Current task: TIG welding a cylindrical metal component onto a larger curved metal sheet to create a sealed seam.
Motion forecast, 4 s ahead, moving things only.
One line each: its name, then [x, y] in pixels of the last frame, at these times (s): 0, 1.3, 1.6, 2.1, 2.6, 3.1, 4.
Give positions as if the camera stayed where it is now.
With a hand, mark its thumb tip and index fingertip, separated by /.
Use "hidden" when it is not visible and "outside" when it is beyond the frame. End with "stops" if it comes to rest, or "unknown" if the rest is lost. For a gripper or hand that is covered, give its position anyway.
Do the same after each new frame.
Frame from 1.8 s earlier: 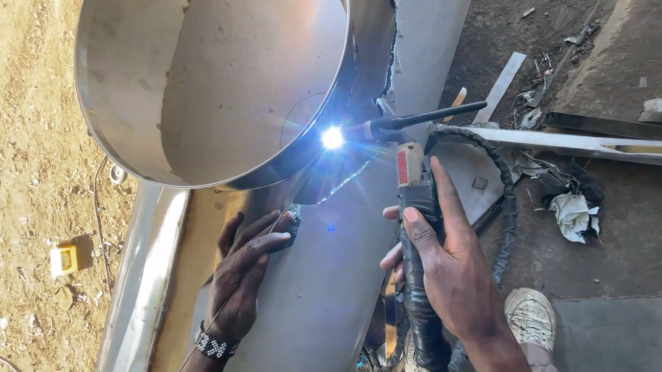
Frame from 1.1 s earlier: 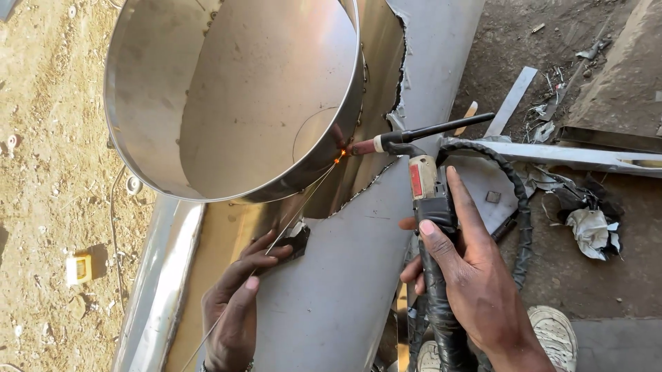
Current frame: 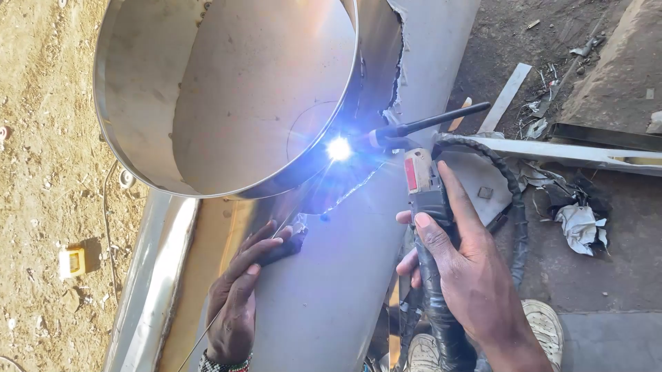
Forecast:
TIG welding torch with black taped handle and cable: [427, 202] [425, 205] [425, 205] [420, 206] [421, 203] [420, 209] [393, 231]
thin metal filler rod: [251, 267] [249, 263] [254, 260] [252, 257] [247, 259] [241, 262] [226, 268]
left hand: [252, 269]/[282, 242] [251, 267]/[280, 236] [253, 265]/[280, 235] [253, 261]/[279, 230] [250, 266]/[277, 234] [244, 268]/[272, 235] [230, 274]/[255, 247]
right hand: [423, 215]/[438, 159] [427, 217]/[456, 164] [426, 218]/[452, 162] [416, 218]/[442, 164] [420, 218]/[451, 163] [419, 224]/[451, 170] [388, 247]/[419, 196]

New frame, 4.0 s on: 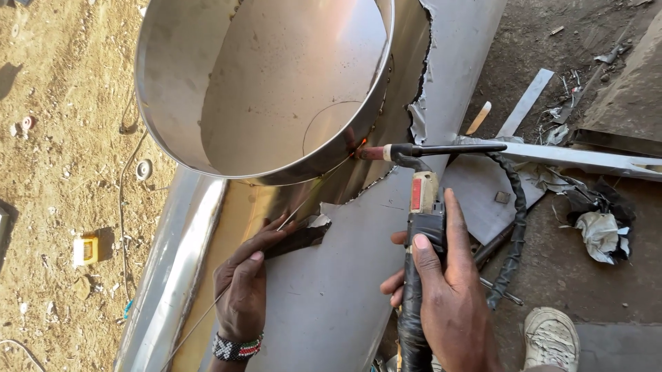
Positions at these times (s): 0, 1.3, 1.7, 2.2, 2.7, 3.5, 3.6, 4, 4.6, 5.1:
TIG welding torch with black taped handle and cable: [425, 222] [432, 218] [435, 218] [433, 221] [433, 219] [433, 220] [433, 221] [434, 221] [442, 223] [442, 223]
right hand: [422, 236]/[451, 189] [429, 232]/[458, 178] [433, 233]/[462, 178] [426, 232]/[453, 182] [427, 233]/[459, 180] [429, 235]/[460, 181] [429, 236]/[460, 181] [429, 236]/[456, 183] [438, 239]/[468, 185] [442, 238]/[474, 185]

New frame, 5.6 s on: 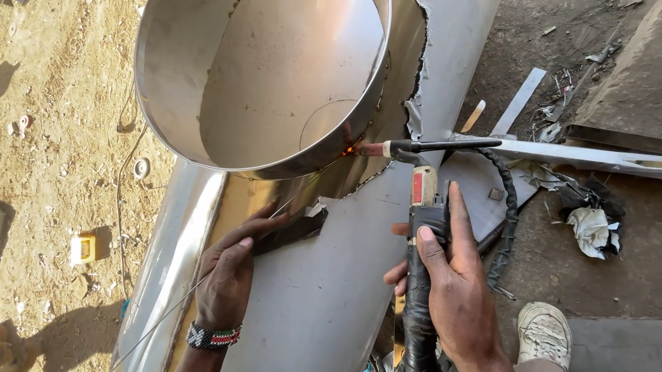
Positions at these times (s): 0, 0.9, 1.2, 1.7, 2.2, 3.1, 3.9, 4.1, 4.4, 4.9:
TIG welding torch with black taped handle and cable: [426, 215] [424, 218] [424, 217] [427, 215] [425, 215] [427, 217] [416, 225] [405, 233] [396, 237] [391, 243]
thin metal filler rod: [245, 238] [259, 236] [257, 237] [254, 236] [258, 233] [257, 236] [238, 238] [232, 241] stops
left hand: [249, 243]/[279, 219] [263, 239]/[287, 220] [261, 242]/[286, 220] [259, 242]/[288, 217] [261, 237]/[292, 214] [263, 241]/[289, 216] [243, 244]/[265, 234] [238, 245]/[258, 237] [237, 242]/[263, 228] [242, 243]/[262, 224]
right hand: [425, 229]/[456, 182] [421, 230]/[445, 184] [421, 230]/[448, 182] [425, 226]/[453, 183] [420, 226]/[451, 180] [424, 230]/[456, 182] [413, 240]/[446, 193] [405, 248]/[437, 201] [396, 251]/[432, 209] [384, 258]/[416, 216]

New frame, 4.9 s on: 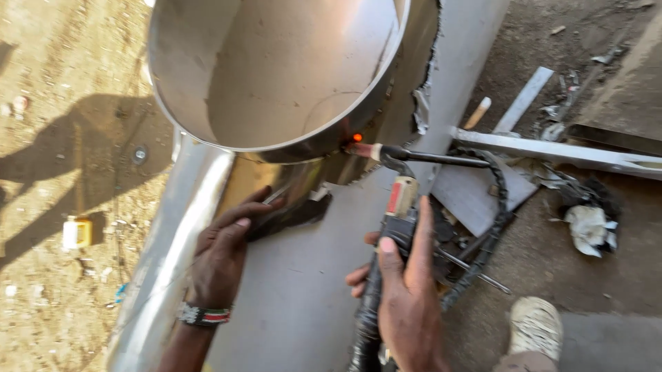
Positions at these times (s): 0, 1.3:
TIG welding torch with black taped handle and cable: [397, 226] [417, 218]
right hand: [391, 240]/[422, 201] [416, 231]/[448, 188]

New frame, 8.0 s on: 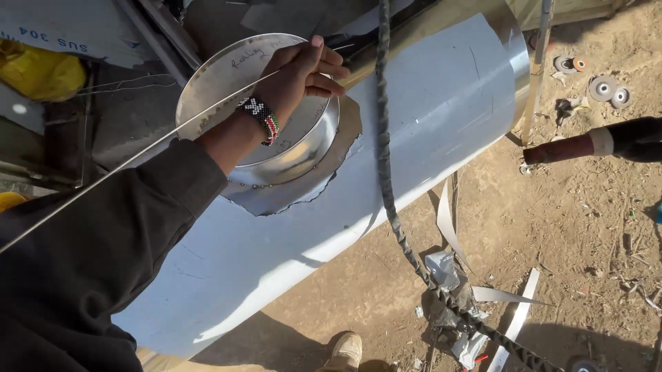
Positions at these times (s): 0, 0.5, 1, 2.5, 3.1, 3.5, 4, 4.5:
TIG welding torch with black taped handle and cable: hidden hidden [506, 4] outside outside outside outside outside
thin metal filler rod: [176, 129] [297, 178] [367, 231] [423, 45] [407, 42] [385, 36] [397, 18] [391, 20]
left hand: [319, 37]/[340, 63] [364, 63]/[373, 77] [377, 125]/[386, 114] [405, 14]/[405, 15] [368, 18]/[367, 15] [350, 24]/[349, 19] [367, 15]/[364, 12] [364, 21]/[359, 12]

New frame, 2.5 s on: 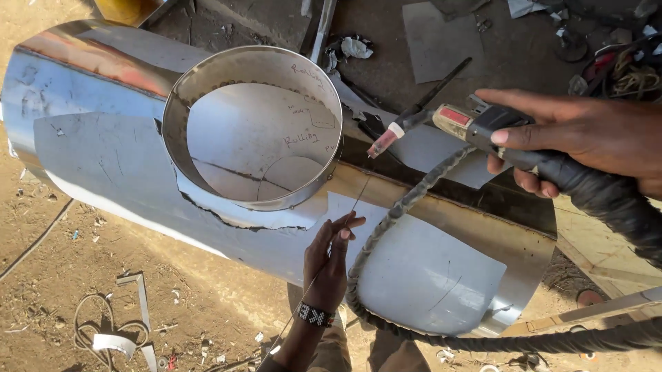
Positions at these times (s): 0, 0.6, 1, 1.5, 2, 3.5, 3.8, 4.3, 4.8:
TIG welding torch with black taped handle and cable: [494, 131] [448, 108] [417, 83] [408, 73] stops
thin metal filler rod: [322, 269] [359, 232] [364, 200] [393, 198] [390, 193] [388, 192] [387, 192] [389, 196] [377, 196]
left hand: [344, 230]/[360, 223] [367, 174]/[375, 168] [360, 156]/[370, 149] [382, 165]/[388, 157] [378, 164]/[386, 152] [376, 160]/[383, 150] [376, 161]/[382, 151] [377, 163]/[385, 152] [369, 166]/[375, 153]
right hand: [484, 130]/[473, 84] [446, 107]/[445, 89] [414, 82]/[412, 68] [408, 79]/[396, 56] [408, 82]/[396, 57] [410, 82]/[398, 57] [409, 84]/[397, 59] [408, 89]/[393, 65] [412, 80]/[400, 61]

